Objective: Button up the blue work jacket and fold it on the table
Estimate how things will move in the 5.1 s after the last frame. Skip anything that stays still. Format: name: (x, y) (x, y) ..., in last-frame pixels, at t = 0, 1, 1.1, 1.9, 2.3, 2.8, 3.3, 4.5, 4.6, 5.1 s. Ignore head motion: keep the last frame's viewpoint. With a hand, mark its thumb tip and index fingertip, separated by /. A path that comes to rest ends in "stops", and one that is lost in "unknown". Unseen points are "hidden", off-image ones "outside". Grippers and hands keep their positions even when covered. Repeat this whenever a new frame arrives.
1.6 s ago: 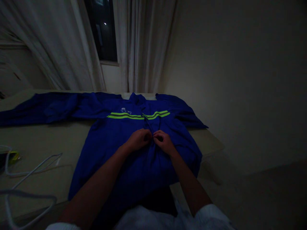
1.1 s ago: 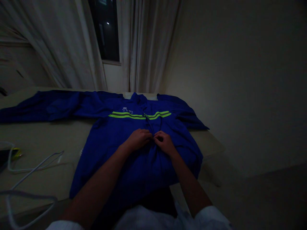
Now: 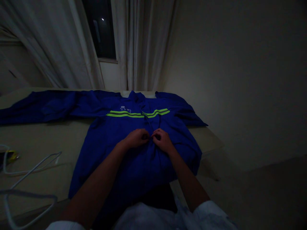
left hand: (146, 141)/(149, 139) (149, 140)/(149, 141) (149, 141)/(149, 141) (149, 135)/(150, 136) (149, 136)/(149, 136) (147, 140)/(148, 138) (147, 137)/(148, 137) (144, 140)/(148, 137) (144, 141)/(148, 136) (150, 135)/(144, 138)

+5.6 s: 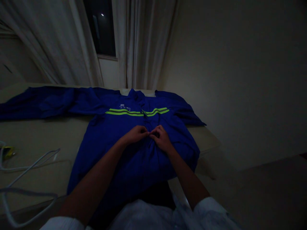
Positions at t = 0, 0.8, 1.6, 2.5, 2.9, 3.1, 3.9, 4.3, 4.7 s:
right hand: (150, 135)/(150, 134) (150, 135)/(149, 135) (150, 134)/(150, 134) (155, 135)/(153, 130) (154, 133)/(153, 131) (149, 135)/(152, 133) (161, 150)/(161, 149) (158, 157)/(160, 154) (167, 158)/(163, 152)

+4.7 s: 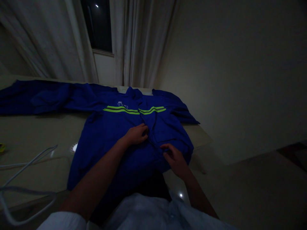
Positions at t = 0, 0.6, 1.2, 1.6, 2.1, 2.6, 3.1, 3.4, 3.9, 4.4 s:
left hand: (146, 135)/(146, 134) (149, 155)/(149, 154) (149, 154)/(151, 153) (149, 152)/(151, 153) (149, 152)/(151, 149) (151, 153)/(153, 152) (150, 154)/(151, 153) (146, 155)/(149, 155) (147, 155)/(147, 154) (147, 154)/(146, 154)
right hand: (164, 153)/(160, 148) (159, 154)/(156, 151) (156, 155)/(155, 154) (157, 152)/(154, 154) (154, 154)/(154, 152) (153, 155)/(153, 154) (153, 157)/(152, 155) (153, 157)/(152, 156) (152, 155)/(151, 154) (150, 152)/(152, 148)

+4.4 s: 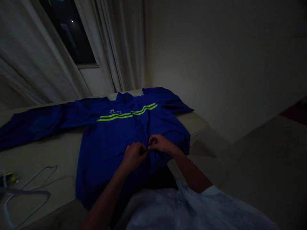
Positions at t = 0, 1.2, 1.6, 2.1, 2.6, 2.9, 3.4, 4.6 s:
blue work jacket with neon stripes: (133, 142) (133, 143) (133, 143) (133, 143) (134, 142) (136, 139) (139, 135) (138, 137)
left hand: (146, 152)/(145, 152) (149, 169)/(157, 160) (151, 170)/(158, 162) (152, 167)/(158, 163) (146, 159)/(156, 159) (124, 105)/(122, 100) (122, 95)/(118, 96) (133, 110)/(132, 107)
right hand: (148, 149)/(149, 145) (147, 148)/(150, 145) (148, 150)/(149, 144) (149, 148)/(148, 148) (127, 117)/(130, 109) (124, 120)/(128, 112) (125, 119)/(128, 113) (176, 101)/(185, 104)

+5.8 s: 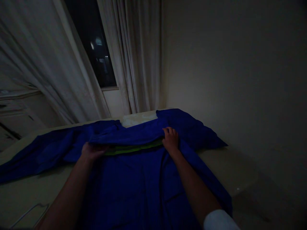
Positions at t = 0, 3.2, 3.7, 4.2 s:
blue work jacket with neon stripes: (144, 179) (140, 188) (141, 201) (129, 151)
right hand: (166, 138)/(162, 130) (212, 176)/(217, 164) (227, 224)/(224, 185) (190, 113)/(189, 106)

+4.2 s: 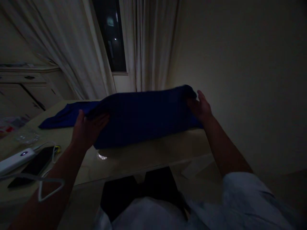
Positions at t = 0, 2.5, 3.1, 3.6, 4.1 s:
blue work jacket with neon stripes: (141, 118) (186, 114) stops
plain blue work garment: (67, 116) (67, 116) (109, 110) (136, 125) (136, 146)
left hand: (92, 117)/(101, 120) (142, 129)/(142, 125) (141, 115)/(142, 119) (111, 117)/(111, 119) (104, 131)/(99, 136)
right hand: (189, 94)/(189, 91) (157, 113)/(157, 112) (162, 113)/(157, 116) (166, 114)/(168, 112) (176, 129)/(168, 128)

